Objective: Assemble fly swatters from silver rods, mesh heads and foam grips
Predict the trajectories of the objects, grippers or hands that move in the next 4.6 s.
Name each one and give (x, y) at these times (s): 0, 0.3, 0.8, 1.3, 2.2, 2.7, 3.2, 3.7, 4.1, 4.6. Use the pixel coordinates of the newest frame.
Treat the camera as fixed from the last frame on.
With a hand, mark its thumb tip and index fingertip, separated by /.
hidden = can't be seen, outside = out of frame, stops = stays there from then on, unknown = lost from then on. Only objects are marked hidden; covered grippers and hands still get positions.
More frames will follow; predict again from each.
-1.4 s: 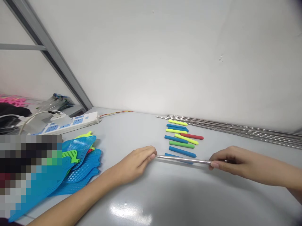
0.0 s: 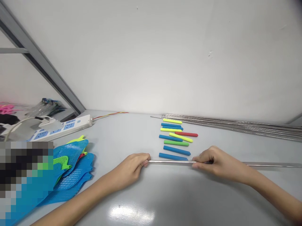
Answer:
silver telescopic rod: (210, 163) (208, 162) (184, 160) (173, 187) (170, 195) (165, 187) (168, 186) (170, 187) (169, 187) (166, 191)
left hand: (145, 160)/(143, 170) (146, 159)/(144, 169) (160, 169)/(162, 145) (161, 184)/(160, 190) (152, 200)/(160, 201) (160, 190)/(159, 194) (159, 183)/(152, 188) (161, 183)/(154, 190) (162, 182)/(154, 190) (159, 188)/(155, 195)
right hand: (194, 164)/(216, 165) (194, 164)/(214, 166) (188, 162)/(194, 179) (175, 188)/(179, 206) (169, 198)/(183, 216) (166, 188)/(169, 203) (171, 184)/(170, 201) (172, 189)/(169, 200) (173, 190)/(168, 199) (172, 200)/(170, 205)

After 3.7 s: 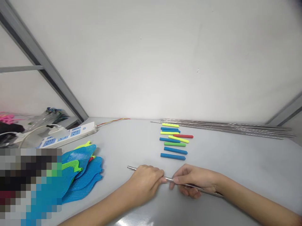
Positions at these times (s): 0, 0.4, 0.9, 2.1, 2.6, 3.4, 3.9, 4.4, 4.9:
silver telescopic rod: (172, 180) (172, 180) (169, 183) (168, 183) (172, 183) (175, 182) (177, 188) (175, 191) (175, 191)
left hand: (165, 178)/(159, 185) (165, 176)/(158, 184) (162, 183)/(160, 189) (164, 187)/(162, 191) (170, 183)/(154, 180) (166, 180)/(154, 185) (165, 189)/(159, 193) (166, 193)/(159, 193) (164, 193)/(160, 194)
right hand: (174, 181)/(172, 190) (175, 181)/(171, 189) (175, 188)/(173, 194) (170, 183)/(171, 196) (174, 182)/(173, 194) (178, 183)/(175, 193) (181, 189)/(188, 204) (180, 192)/(185, 205) (178, 193)/(183, 204)

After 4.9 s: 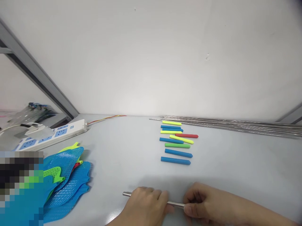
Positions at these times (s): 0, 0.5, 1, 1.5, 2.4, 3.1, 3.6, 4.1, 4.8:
silver telescopic rod: (178, 205) (178, 206) (178, 212) (176, 210) (171, 172) (175, 181) (176, 186) (176, 192) (175, 189)
left hand: (165, 205)/(160, 207) (165, 206)/(162, 207) (164, 213)/(163, 215) (168, 215)/(162, 215) (149, 168)/(141, 175) (151, 174)/(146, 183) (155, 181)/(149, 190) (156, 190)/(153, 198) (161, 187)/(157, 197)
right hand: (183, 209)/(189, 224) (184, 211)/(187, 222) (184, 220)/(188, 223) (180, 217)/outside (191, 175)/(204, 194) (193, 185)/(203, 201) (193, 191)/(202, 208) (192, 199)/(202, 217) (191, 192)/(199, 210)

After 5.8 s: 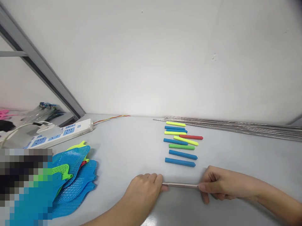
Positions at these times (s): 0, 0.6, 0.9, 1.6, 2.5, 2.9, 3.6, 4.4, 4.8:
silver telescopic rod: (184, 185) (185, 191) (185, 194) (184, 198) (184, 203) (183, 189) (194, 182) (193, 164) (174, 149)
left hand: (160, 183)/(156, 190) (160, 189)/(159, 195) (160, 192)/(159, 199) (161, 198)/(161, 202) (175, 196)/(164, 209) (173, 197)/(176, 192) (188, 211)/(189, 179) (174, 185)/(177, 195) (151, 160)/(156, 154)
right hand: (198, 188)/(207, 207) (197, 196)/(207, 216) (195, 199)/(207, 220) (193, 204)/outside (188, 207)/outside (186, 188)/(193, 213) (192, 172)/(185, 181) (234, 121)/(228, 129) (226, 132)/(220, 134)

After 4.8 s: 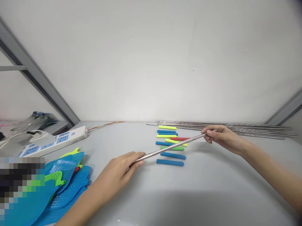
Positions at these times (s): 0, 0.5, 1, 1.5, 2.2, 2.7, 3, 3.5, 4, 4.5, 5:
silver telescopic rod: (163, 150) (156, 159) (157, 179) (153, 179) (144, 179) (137, 190) (133, 193) (135, 199) (134, 200) (139, 187) (136, 190)
left hand: (142, 161)/(147, 156) (139, 163)/(136, 165) (154, 181)/(146, 190) (159, 185)/(149, 188) (156, 182)/(152, 187) (161, 193)/(155, 199) (162, 194)/(155, 200) (164, 206)/(161, 212) (164, 205)/(165, 213) (168, 197)/(162, 201) (165, 196)/(161, 202)
right hand: (206, 132)/(202, 135) (195, 158)/(204, 166) (188, 177)/(201, 183) (184, 178)/(195, 185) (184, 182)/(192, 194) (179, 193)/(187, 212) (179, 193)/(189, 210) (176, 204)/(187, 221) (174, 205)/(183, 221) (171, 190)/(178, 209) (175, 193)/(187, 213)

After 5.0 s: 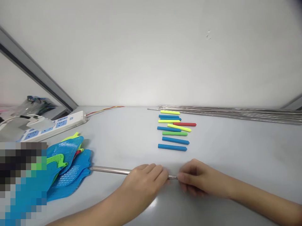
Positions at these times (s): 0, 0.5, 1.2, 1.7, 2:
silver telescopic rod: (136, 173) (133, 182) (148, 165) (155, 160) (158, 165)
left hand: (165, 179)/(162, 184) (170, 185)/(164, 193) (156, 169)/(148, 171) (151, 163)/(145, 172) (153, 166)/(147, 180)
right hand: (176, 177)/(188, 195) (178, 186)/(188, 201) (183, 163)/(194, 178) (186, 148)/(198, 161) (186, 147)/(198, 161)

